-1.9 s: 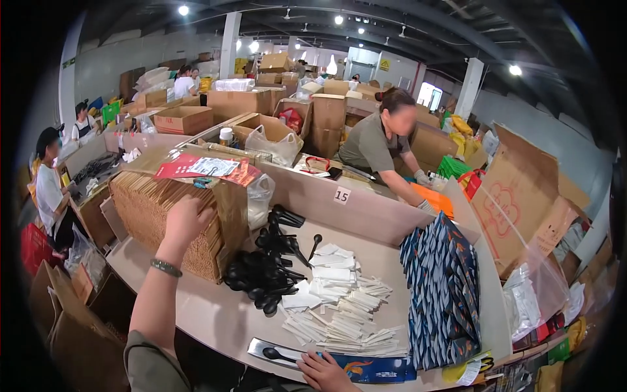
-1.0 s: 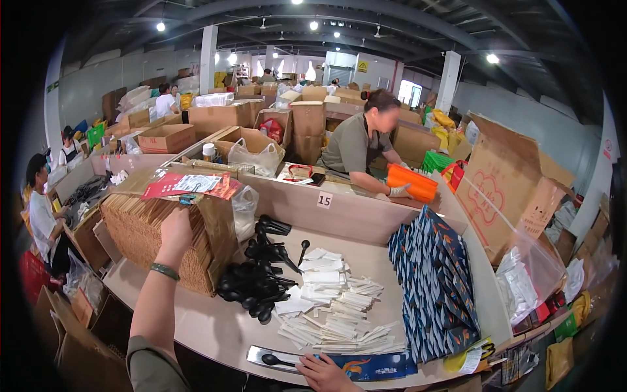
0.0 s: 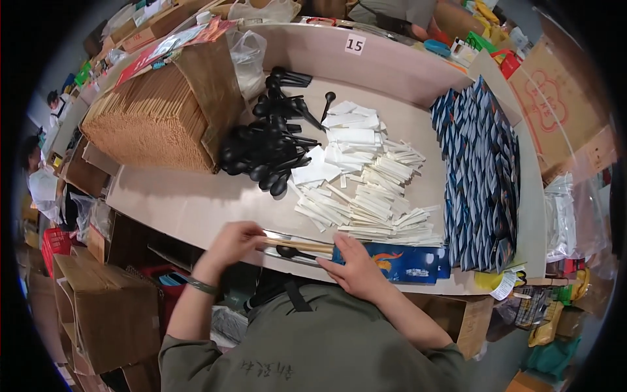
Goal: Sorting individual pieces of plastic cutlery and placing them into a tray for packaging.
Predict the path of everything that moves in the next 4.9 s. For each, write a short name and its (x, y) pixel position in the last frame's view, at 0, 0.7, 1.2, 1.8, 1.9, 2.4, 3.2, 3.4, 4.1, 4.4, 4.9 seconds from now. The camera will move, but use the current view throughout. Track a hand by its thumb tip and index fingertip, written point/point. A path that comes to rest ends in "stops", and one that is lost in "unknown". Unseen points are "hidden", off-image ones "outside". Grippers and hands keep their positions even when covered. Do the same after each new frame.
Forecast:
long metal tray: (294, 248) (296, 243) (277, 215) (269, 234) (270, 223) (353, 259) (295, 253) stops
blue printed pouch: (390, 263) (400, 271) (518, 199) (494, 154) hidden hidden hidden hidden hidden hidden hidden
black plastic spoon: hidden hidden hidden hidden hidden hidden hidden hidden (280, 184) (274, 189) (256, 193)
folded white napkin: hidden hidden hidden hidden hidden hidden hidden hidden (299, 216) (295, 254) (304, 248)
paper-wrapped toothpick: hidden hidden hidden hidden hidden hidden hidden (342, 182) (310, 228) (295, 249) (300, 250)
left hand: (264, 240)/(263, 239) (302, 264)/(301, 225) (265, 239)/(255, 223) (267, 252)/(252, 239) (271, 253)/(257, 242) (334, 290)/(338, 271) (318, 271)/(323, 235) (298, 250)/(296, 223) (280, 186)/(273, 185) (268, 186)/(262, 185) (248, 186)/(247, 185)
right hand: (332, 274)/(319, 260) (326, 271)/(326, 256) (491, 157)/(493, 158) (517, 189)/(516, 189) (523, 194)/(522, 188) (352, 273)/(363, 260) (328, 215)/(334, 216) (338, 200)/(342, 200) (319, 232)/(323, 230) (312, 258)/(315, 257) (339, 263)/(342, 249)

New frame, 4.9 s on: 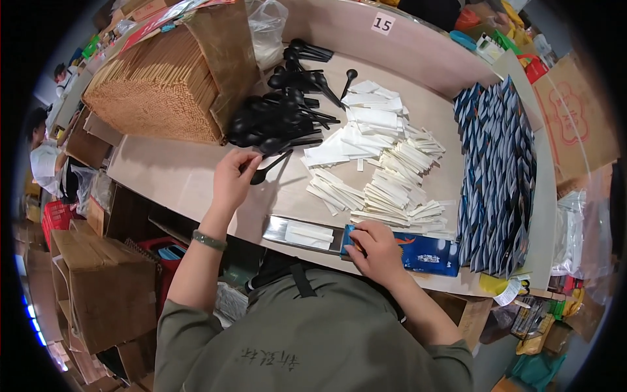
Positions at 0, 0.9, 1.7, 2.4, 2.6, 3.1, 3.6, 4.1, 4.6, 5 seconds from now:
long metal tray: (304, 235) (304, 235) (304, 235) (304, 235) (304, 235) (306, 233) (300, 224) (328, 205) (350, 224) (329, 246)
blue printed pouch: (402, 251) (401, 252) (401, 250) (401, 250) (395, 252) (391, 255) (393, 260) (538, 200) hidden hidden
pair of wooden chopsticks: hidden hidden hidden (162, 82) (265, 225) (314, 227) hidden hidden hidden hidden
black plastic spoon: (257, 158) (272, 166) (300, 234) (300, 234) (300, 234) (312, 239) hidden hidden hidden hidden
left hand: (258, 160)/(256, 159) (258, 181)/(259, 181) (185, 71)/(183, 70) (153, 134)/(157, 135) (245, 225)/(249, 223) (304, 233)/(300, 222) (334, 260)/(334, 229) (312, 252)/(303, 234) (323, 259)/(320, 237) (295, 266)/(302, 230)
right hand: (349, 250)/(353, 235) (343, 259)/(351, 239) (333, 259)/(325, 243) (340, 254)/(331, 241) (338, 258)/(327, 245) (333, 260)/(327, 242) (343, 261)/(344, 240) (516, 169)/(520, 172) (362, 252)/(377, 250) (360, 240)/(366, 245)

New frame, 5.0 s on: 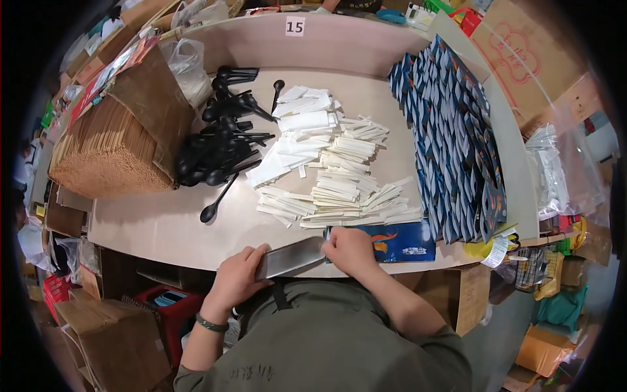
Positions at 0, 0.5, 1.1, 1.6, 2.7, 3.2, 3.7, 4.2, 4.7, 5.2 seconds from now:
long metal tray: (292, 258) (271, 250) (271, 250) (271, 250) (271, 250) (271, 250) (271, 250) (271, 250) (260, 234) (270, 209)
blue printed pouch: (382, 243) (368, 239) (368, 239) (368, 239) (368, 239) (368, 239) (368, 239) (359, 248) (363, 252) (470, 162)
pair of wooden chopsticks: hidden hidden hidden hidden hidden hidden (107, 161) (274, 246) hidden hidden
black plastic spoon: (218, 200) (218, 200) (229, 184) (193, 188) (269, 250) (269, 250) (269, 250) (269, 250) hidden hidden
folded white napkin: hidden hidden (289, 189) (239, 212) hidden hidden (279, 242) hidden hidden hidden
left hand: (269, 285)/(266, 249) (268, 185)/(265, 173) (230, 199)/(232, 190) (192, 195)/(189, 184) unknown
right hand: (325, 244)/(333, 247) (344, 177)/(351, 177) (307, 198)/(309, 198) (256, 227)/(257, 221) (288, 259)/(275, 244) (289, 258)/(277, 246) (304, 268)/(291, 254) (305, 270)/(291, 253) (307, 264)/(309, 251) (384, 171)/(396, 172)

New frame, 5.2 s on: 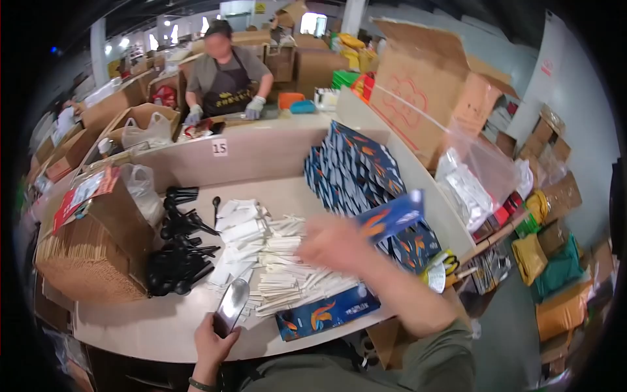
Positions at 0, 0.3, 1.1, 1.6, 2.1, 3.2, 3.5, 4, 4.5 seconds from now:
long metal tray: (230, 307) (295, 333) (245, 343) (249, 344) (236, 338) stops
blue printed pouch: (327, 313) (329, 318) (328, 314) (326, 320) (311, 315) (308, 319) stops
black plastic spoon: hidden hidden hidden hidden hidden hidden hidden (191, 281) (235, 339)
folded white napkin: hidden hidden hidden hidden hidden hidden (233, 289) (237, 340) (243, 335)
left hand: (238, 335)/(224, 329) (290, 362)/(293, 342) (252, 357)/(241, 329) (254, 311)/(240, 287) (265, 352)/(256, 322) (198, 294)/(195, 284) (199, 290)/(196, 286) (191, 288)/(188, 283) (230, 346)/(231, 339)
right hand: (305, 258)/(315, 256) (307, 334)/(302, 321) (279, 333)/(285, 331) (283, 317)/(290, 310) (287, 347)/(288, 330) (253, 286)/(253, 285) (250, 290)/(252, 289) (245, 336)/(250, 334) (269, 344)/(259, 332)

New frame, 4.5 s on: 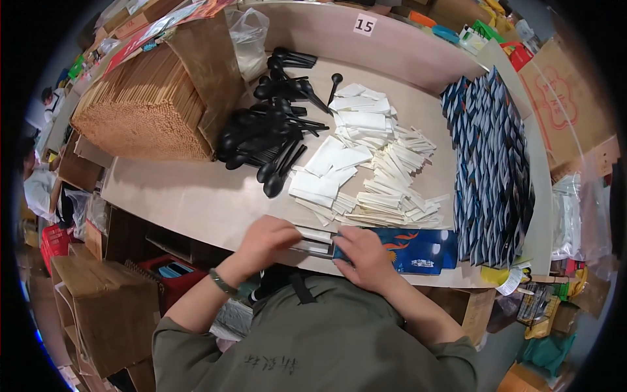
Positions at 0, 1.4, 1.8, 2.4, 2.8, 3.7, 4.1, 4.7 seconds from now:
long metal tray: (302, 240) (302, 240) (302, 240) (308, 232) (299, 205) (326, 221) (322, 215) (314, 215)
blue printed pouch: (392, 250) (395, 244) (393, 252) (398, 260) (523, 211) (544, 262) (507, 189) (504, 134)
pair of wooden chopsticks: hidden (186, 142) (301, 235) hidden hidden hidden hidden hidden
left hand: (292, 245)/(298, 237) (188, 190)/(192, 189) (273, 236)/(272, 229) (334, 262)/(334, 228) (292, 242)/(286, 225) (325, 257)/(325, 251) (322, 249)/(321, 245) (314, 250)/(312, 245)
right hand: (338, 259)/(335, 242) (340, 261)/(330, 247) (337, 268)/(326, 252) (338, 261)/(341, 249) (448, 193)/(462, 195) (570, 279)/(577, 291) (523, 205)/(525, 206) (522, 163)/(511, 174)

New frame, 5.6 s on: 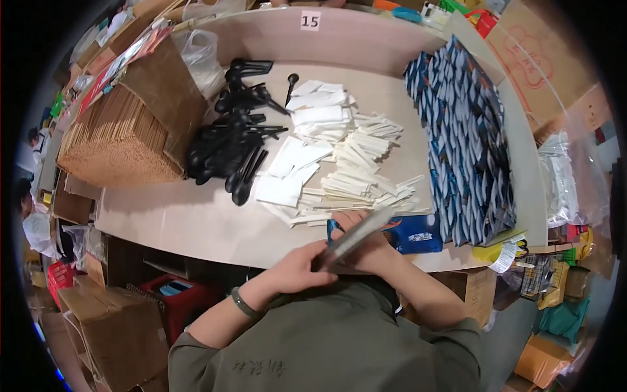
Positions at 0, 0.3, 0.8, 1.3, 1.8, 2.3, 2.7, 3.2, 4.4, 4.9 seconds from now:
long metal tray: (353, 238) (300, 228) (288, 248) (276, 245) (276, 245) (276, 245) (276, 245) (276, 245) (276, 245) (277, 239)
blue printed pouch: (390, 235) (387, 235) (386, 236) (382, 237) (379, 240) (379, 240) (379, 240) (379, 240) (381, 237) (362, 253)
black plastic spoon: hidden hidden hidden hidden hidden (257, 167) (254, 173) hidden (282, 242) (281, 243)
folded white napkin: hidden hidden hidden hidden (282, 188) (285, 213) (280, 245) hidden hidden hidden
left hand: (330, 277)/(326, 260) (286, 257)/(272, 233) (280, 270)/(280, 230) (352, 265)/(359, 222) (253, 184)/(249, 171) (249, 179)/(244, 175) (241, 187)/(240, 179) (270, 245)/(276, 238) (225, 237)/(228, 234) (267, 236)/(253, 225)
right hand: (334, 254)/(338, 235) (326, 243)/(342, 241) (322, 242)/(328, 243) (362, 179)/(369, 179) (305, 187)/(311, 186) (300, 222)/(307, 219) (294, 248)/(297, 242) (313, 258)/(302, 244) (317, 255)/(305, 244) (309, 265)/(306, 243)

